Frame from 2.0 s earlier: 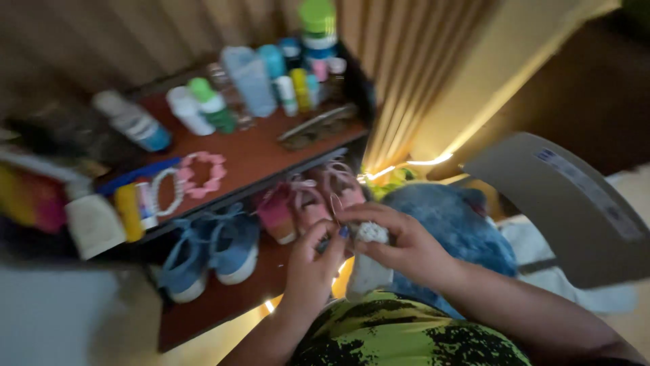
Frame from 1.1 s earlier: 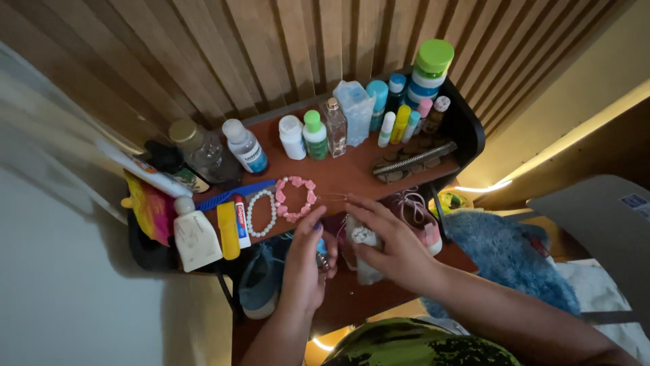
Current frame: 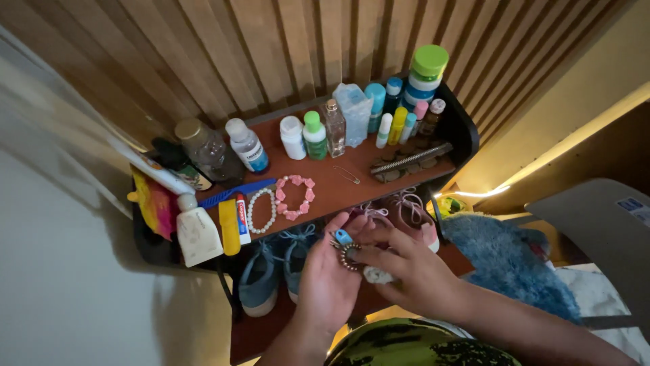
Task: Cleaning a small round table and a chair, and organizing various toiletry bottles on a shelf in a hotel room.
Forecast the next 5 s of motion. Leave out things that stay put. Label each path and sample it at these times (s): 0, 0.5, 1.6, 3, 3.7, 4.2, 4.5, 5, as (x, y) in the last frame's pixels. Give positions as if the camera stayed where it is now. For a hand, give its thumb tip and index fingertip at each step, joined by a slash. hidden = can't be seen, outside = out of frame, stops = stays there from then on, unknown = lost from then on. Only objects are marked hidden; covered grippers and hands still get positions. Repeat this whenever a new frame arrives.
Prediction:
grey cleaning cloth: (378, 274) (404, 283) outside outside outside outside outside outside
gold spiral hair tie: (351, 256) (379, 269) outside outside outside outside outside outside
blue and silver hair clips: (341, 238) (367, 249) (477, 356) outside outside outside outside outside
left hand: (326, 238)/(347, 216) (360, 252)/(379, 229) (493, 365)/(502, 359) outside outside outside outside outside
right hand: (379, 283)/(355, 258) (396, 291)/(386, 275) outside outside outside outside outside outside

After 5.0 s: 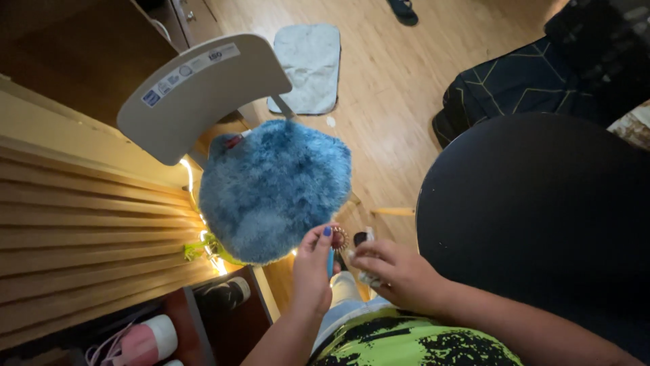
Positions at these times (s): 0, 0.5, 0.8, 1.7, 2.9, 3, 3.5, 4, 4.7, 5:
grey cleaning cloth: (370, 274) (375, 245) (376, 240) (366, 263) (369, 252) (368, 256) (383, 257) (374, 249) (378, 252) (372, 259)
gold spiral hair tie: (337, 238) (354, 237) (353, 243) (329, 228) (346, 238) (349, 239) (349, 239) (349, 243) (346, 244) (345, 248)
blue and silver hair clips: (331, 261) (341, 272) (338, 278) (318, 263) (339, 277) (343, 280) hidden hidden hidden hidden
left hand: (327, 233)/(334, 226) (343, 246)/(349, 238) (347, 246)/(351, 243) (318, 232)/(323, 230) (344, 248)/(343, 240) (351, 252)/(348, 245) (342, 251)/(344, 243) (341, 250)/(343, 250) (335, 250)/(339, 243) (340, 253)/(337, 248)
right hand: (372, 283)/(353, 262) (366, 242)/(360, 229) (366, 247)/(358, 229) (363, 268)/(345, 247) (363, 259)/(355, 234) (353, 260)/(353, 237) (367, 242)/(365, 237) (375, 255)/(352, 240) (369, 255)/(359, 242) (358, 261)/(354, 247)

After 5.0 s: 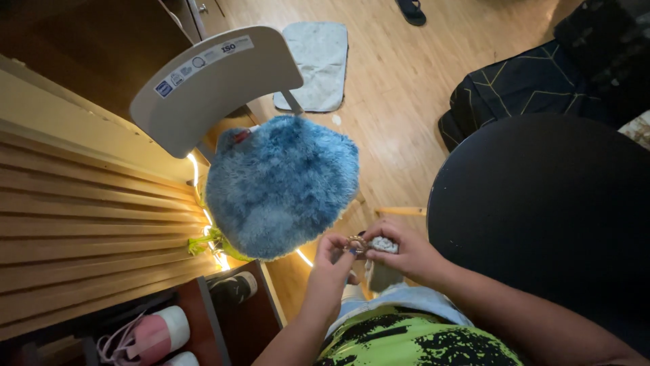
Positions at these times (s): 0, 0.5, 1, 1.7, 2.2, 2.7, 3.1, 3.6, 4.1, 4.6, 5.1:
grey cleaning cloth: (384, 256) (390, 236) (382, 242) (383, 239) (384, 256) (386, 261) (386, 232) (379, 244) (378, 252) (382, 241) (347, 246)
gold spiral hair tie: (356, 245) (360, 247) (359, 245) (355, 245) (353, 241) (356, 243) (355, 245) (352, 243) (358, 241) (360, 234) (329, 243)
blue and silver hair clips: hidden (344, 275) (345, 276) (344, 276) (347, 274) (349, 276) (346, 276) (347, 275) (347, 275) (327, 269) (306, 264)
left hand: (352, 250)/(349, 245) (350, 246)/(352, 244) (347, 247)/(348, 245) (343, 246)/(345, 242) (344, 244)/(350, 232) (349, 249)/(356, 238) (349, 249)/(356, 242) (347, 246)/(356, 240) (349, 246)/(358, 239) (350, 236)/(354, 231) (324, 248)/(323, 238)
right hand: (370, 258)/(365, 244) (378, 244)/(372, 228) (383, 252)/(371, 230) (383, 244)/(373, 229) (377, 264)/(367, 249) (371, 252)/(362, 236) (375, 241)/(366, 222) (372, 249)/(362, 237) (363, 249)/(361, 229) (369, 231)/(367, 229) (331, 239)/(331, 234)

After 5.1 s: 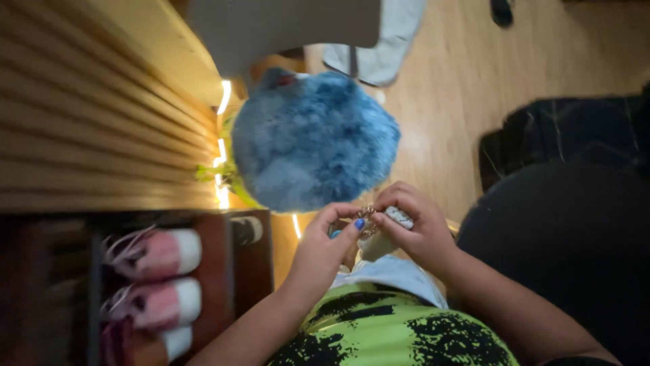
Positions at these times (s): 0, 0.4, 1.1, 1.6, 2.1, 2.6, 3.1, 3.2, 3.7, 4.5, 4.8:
grey cleaning cloth: (386, 232) (327, 213) (133, 258) outside outside outside outside outside outside (152, 347) outside
gold spiral hair tie: (367, 222) (301, 220) (176, 292) outside outside stops
blue and silver hair clips: (335, 234) (272, 246) (217, 318) (196, 361) outside outside outside outside (161, 363) outside outside
left hand: (360, 225)/(360, 214) (297, 230)/(295, 217) (188, 299)/(178, 284) outside outside outside outside outside outside/(163, 363) outside outside
right hand: (372, 219)/(373, 215) (307, 220)/(305, 206) (191, 299)/(155, 315) outside outside outside outside outside outside outside/(78, 364) outside

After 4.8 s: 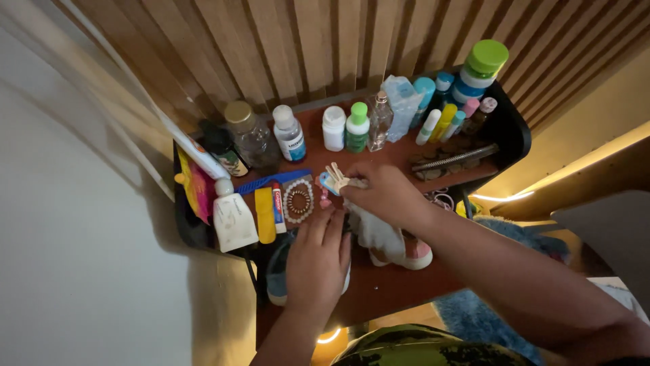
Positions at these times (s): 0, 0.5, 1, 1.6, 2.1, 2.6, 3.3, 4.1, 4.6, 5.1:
grey cleaning cloth: (376, 230) (373, 231) (375, 220) (403, 247) (438, 266) (494, 278) (498, 303) (451, 285) (514, 329) outside
blue and silver hair clips: (333, 180) (330, 193) (334, 195) (334, 195) (334, 195) (334, 195) (334, 195) (334, 195) (334, 195) hidden
left hand: (347, 238)/(341, 210) (344, 233)/(337, 207) (345, 230)/(339, 205) (385, 265)/(381, 222) (429, 283)/(429, 233) (470, 299)/(492, 260) (489, 320)/(504, 310) (435, 289)/(435, 244) (485, 336)/(502, 308) outside
right hand: (348, 194)/(348, 185) (349, 211)/(341, 194) (366, 216)/(361, 195) (428, 247)/(413, 208) (490, 268)/(470, 242) (523, 275)/(511, 254) (480, 296)/(467, 221) (470, 284)/(472, 258) (532, 340)/(579, 319) outside

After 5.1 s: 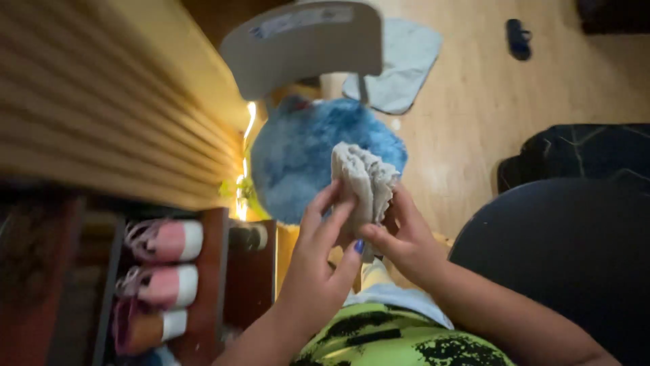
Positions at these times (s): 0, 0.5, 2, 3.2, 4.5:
grey cleaning cloth: (364, 190) (424, 192) (538, 279) (564, 269) (585, 233)
left hand: (356, 251)/(356, 197) (417, 198)/(400, 163) (533, 238)/(557, 232) (548, 262)/(568, 248) (506, 257)/(542, 236)
right hand: (367, 234)/(371, 178) (426, 207)/(437, 182) (524, 284)/(549, 272) (550, 254)/(570, 244) (559, 213)/(592, 202)

